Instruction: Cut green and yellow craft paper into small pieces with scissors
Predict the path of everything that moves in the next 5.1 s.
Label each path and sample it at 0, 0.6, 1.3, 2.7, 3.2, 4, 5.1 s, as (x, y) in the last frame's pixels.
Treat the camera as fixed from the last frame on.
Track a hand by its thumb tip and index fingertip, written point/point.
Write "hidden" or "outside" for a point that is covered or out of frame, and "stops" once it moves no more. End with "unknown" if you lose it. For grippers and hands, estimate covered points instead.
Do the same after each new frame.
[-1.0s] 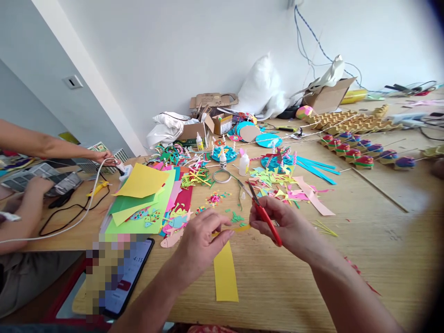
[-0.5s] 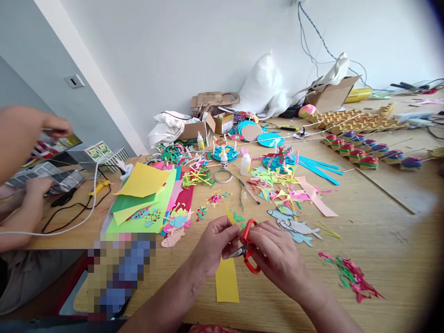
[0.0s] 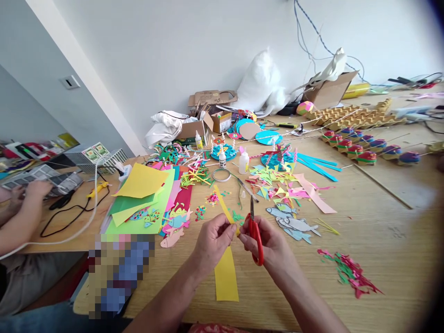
red-handled scissors: (255, 231) (254, 229) (252, 229) (252, 229) (252, 258) stops
narrow yellow paper strip: (226, 211) (227, 211) (219, 210) (225, 214) (217, 209) (225, 217) (223, 214)
right hand: (239, 234)/(245, 231) (237, 234)/(244, 230) (236, 232)/(243, 230) (236, 232)/(243, 230) (241, 248)/(248, 260) (240, 248)/(248, 261) (243, 252)/(252, 266)

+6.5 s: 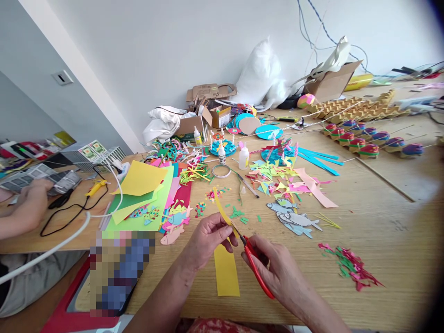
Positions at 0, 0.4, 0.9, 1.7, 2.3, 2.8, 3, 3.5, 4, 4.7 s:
red-handled scissors: (254, 260) (254, 259) (252, 258) (253, 259) (253, 260) (253, 258) (253, 259) (253, 257) (259, 236) (248, 232)
narrow yellow paper strip: (223, 212) (223, 212) (219, 210) (219, 211) (219, 211) (218, 212) (222, 214) (226, 220) (227, 218) (200, 175)
left hand: (235, 228)/(238, 230) (235, 228)/(237, 230) (233, 226)/(234, 228) (233, 228)/(234, 230) (234, 228)/(235, 231) (234, 229)/(235, 231) (235, 231)/(236, 232) (236, 231)/(237, 234) (237, 227)/(237, 232) (202, 177)/(202, 179)
right hand: (244, 250)/(252, 263) (245, 250)/(253, 264) (244, 251)/(250, 262) (243, 250)/(252, 263) (244, 253)/(249, 262) (246, 252)/(252, 263) (246, 253)/(250, 262) (247, 251)/(252, 262) (246, 238)/(249, 236) (243, 230)/(244, 232)

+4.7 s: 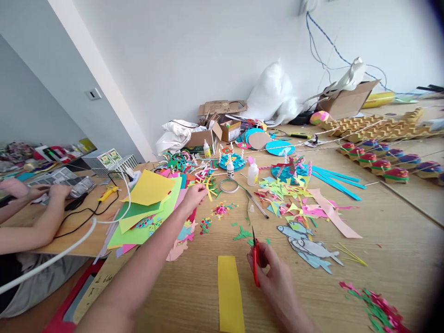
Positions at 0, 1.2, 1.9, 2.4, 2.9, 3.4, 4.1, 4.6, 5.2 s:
red-handled scissors: (255, 257) (267, 265) (302, 268) (263, 256) (258, 249) (259, 251) (262, 254) (263, 259) (273, 260)
wide yellow paper rectangle: (230, 293) (233, 300) (223, 270) (227, 237) (225, 233) (225, 234) (231, 262) (227, 254) (224, 239)
left hand: (209, 191)/(209, 194) (224, 272)/(228, 269) (221, 248)/(222, 233) (215, 223)/(221, 216) (239, 245)/(235, 247) (221, 231)/(229, 233) (216, 232)/(215, 237) (236, 260)/(237, 242) (228, 240)/(227, 229)
right hand: (250, 254)/(251, 257) (267, 268)/(264, 262) (293, 271)/(297, 272) (244, 256)/(254, 256) (241, 251)/(249, 247) (242, 253)/(248, 249) (245, 258)/(249, 250) (244, 264)/(249, 257) (258, 254)/(256, 253)

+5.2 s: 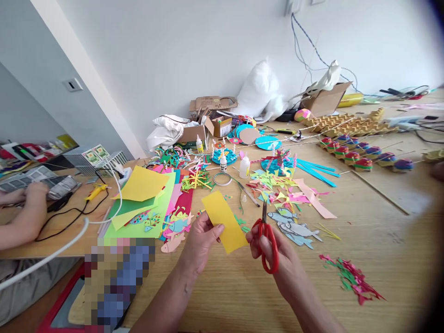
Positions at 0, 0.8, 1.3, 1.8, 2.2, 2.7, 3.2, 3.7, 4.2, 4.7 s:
red-handled scissors: (266, 239) (252, 262) stops
wide yellow paper rectangle: (224, 222) (208, 207) (211, 209) (212, 210) (212, 211) (212, 212) (216, 216) (217, 218) (216, 221) (222, 225)
left hand: (226, 225)/(224, 216) (224, 221)/(221, 217) (228, 223)/(223, 215) (229, 225)/(227, 214) (229, 226)/(227, 215) (228, 227)/(226, 220) (231, 233)/(229, 229) (233, 235)/(230, 231) (225, 223)/(226, 218) (231, 229)/(234, 224)
right hand: (254, 235)/(252, 235) (242, 251)/(248, 263) (237, 250)/(247, 268) stops

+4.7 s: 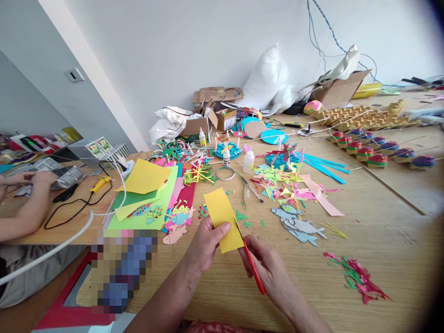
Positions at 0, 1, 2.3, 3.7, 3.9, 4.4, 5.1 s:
red-handled scissors: (250, 258) (250, 258) (247, 259) (246, 262) (245, 263) (242, 265) (243, 267)
wide yellow paper rectangle: (224, 220) (226, 230) (228, 240) (232, 259) (231, 261) (228, 267) (219, 252)
left hand: (233, 224)/(237, 219) (232, 224)/(234, 227) (228, 225)/(231, 230) (231, 234)/(235, 238) (230, 237)/(234, 241) (227, 242)/(231, 244) (213, 232)/(223, 229)
right hand: (239, 246)/(245, 262) (240, 247)/(242, 261) (237, 246)/(240, 260) (237, 251)/(241, 266) (236, 253)/(239, 267) (233, 253)/(235, 268) (231, 257)/(238, 276)

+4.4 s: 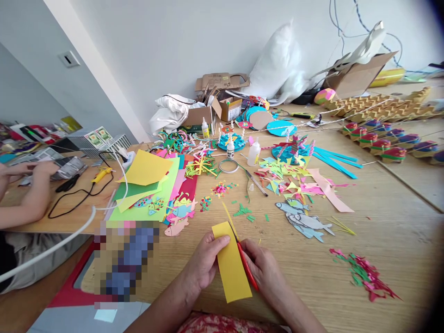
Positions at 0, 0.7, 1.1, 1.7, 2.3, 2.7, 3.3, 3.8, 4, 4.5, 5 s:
red-handled scissors: (246, 260) (247, 262) (261, 251) (253, 251) (276, 219) (267, 216) (258, 236) (250, 256) stops
wide yellow paper rectangle: (232, 262) (222, 246) (202, 181) (194, 162) (241, 202) (234, 196) (216, 192) (214, 193) (213, 194) (218, 196) (219, 196)
left hand: (231, 237)/(234, 239) (216, 226)/(226, 223) (199, 169)/(207, 166) (198, 153)/(199, 158) (244, 184)/(239, 195) (251, 216)/(247, 221) (236, 211)/(235, 212) (234, 213)/(235, 213) (235, 214)/(236, 215) (240, 216)/(240, 216) (236, 214)/(238, 215)
right hand: (237, 248)/(238, 262) (235, 251)/(241, 270) (252, 243)/(253, 259) (246, 248)/(250, 260) (257, 219)/(262, 214) (247, 219)/(256, 210) (245, 235)/(250, 235) (240, 244)/(249, 259) (238, 243)/(246, 258) (241, 243)/(247, 258) (242, 242)/(251, 260)

